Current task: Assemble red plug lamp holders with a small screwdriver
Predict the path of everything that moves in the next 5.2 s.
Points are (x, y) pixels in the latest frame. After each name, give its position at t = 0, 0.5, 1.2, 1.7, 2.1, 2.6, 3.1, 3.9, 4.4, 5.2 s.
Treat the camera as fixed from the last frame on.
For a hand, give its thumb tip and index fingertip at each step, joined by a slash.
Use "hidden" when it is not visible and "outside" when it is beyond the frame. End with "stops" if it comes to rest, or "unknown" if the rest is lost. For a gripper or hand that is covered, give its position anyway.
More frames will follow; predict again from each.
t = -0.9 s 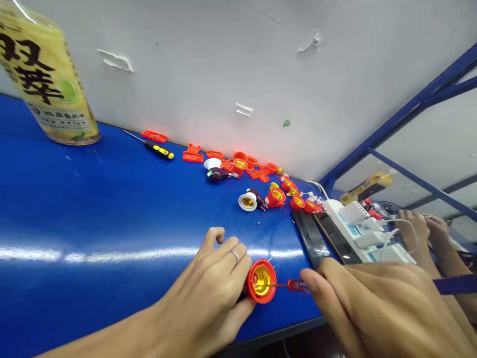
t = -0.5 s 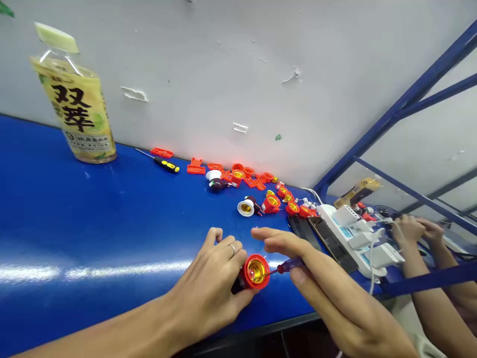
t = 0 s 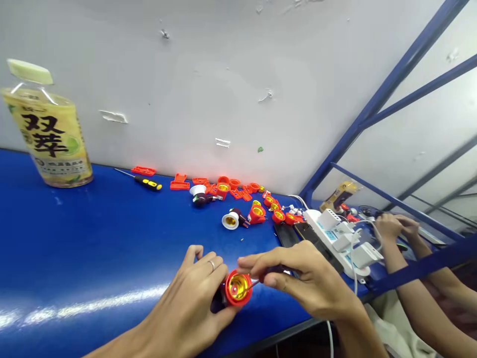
red plug lamp holder: (238, 288) (236, 284) (237, 291) (239, 296) (241, 293) (245, 303) (250, 289) (239, 270) (242, 274) (218, 270)
small screwdriver with translucent red handle: (262, 277) (256, 263) (253, 277) (260, 286) (262, 299) (265, 281) hidden hidden hidden (280, 264)
left hand: (229, 293)/(230, 289) (229, 288)/(225, 291) (228, 298)/(226, 297) (223, 304)/(224, 303) (234, 304)/(224, 303) (237, 325)/(230, 305) (255, 280)/(245, 287) (212, 266)/(244, 258) (230, 285)/(256, 263) (230, 283)/(228, 257)
right hand: (261, 280)/(247, 277) (258, 257)/(244, 223) (254, 270)/(253, 261) (261, 274)/(272, 258) (279, 293)/(268, 282) (274, 260)/(278, 254) (235, 321)/(263, 261) unknown

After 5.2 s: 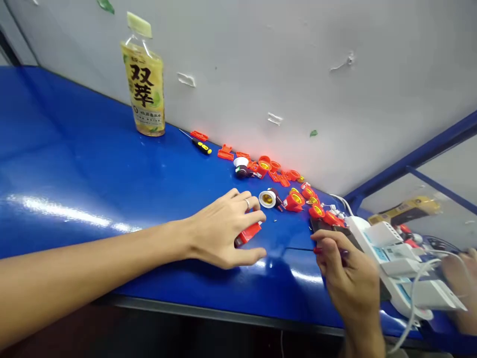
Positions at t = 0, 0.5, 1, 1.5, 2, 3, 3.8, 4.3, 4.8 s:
red plug lamp holder: (249, 233) (250, 234) (247, 216) (246, 220) (247, 220) (245, 218) (246, 222) (246, 223) (247, 227)
small screwdriver with translucent red handle: (316, 251) (299, 239) (313, 244) (304, 248) (303, 253) (302, 250) (301, 255) (305, 256) (306, 236)
left hand: (259, 248)/(260, 226) (246, 242)/(259, 229) (262, 200)/(262, 218) (262, 196)/(265, 222) (262, 196)/(265, 223) (259, 195)/(263, 221) (262, 200)/(258, 225) (263, 200)/(261, 226) (263, 206)/(268, 231)
right hand: (318, 237)/(308, 241) (297, 239)/(293, 237) (333, 257)/(316, 243) (335, 270)/(310, 247) (332, 279)/(307, 252) (337, 278)/(307, 247) (343, 292)/(310, 255) (349, 292)/(316, 255) unknown

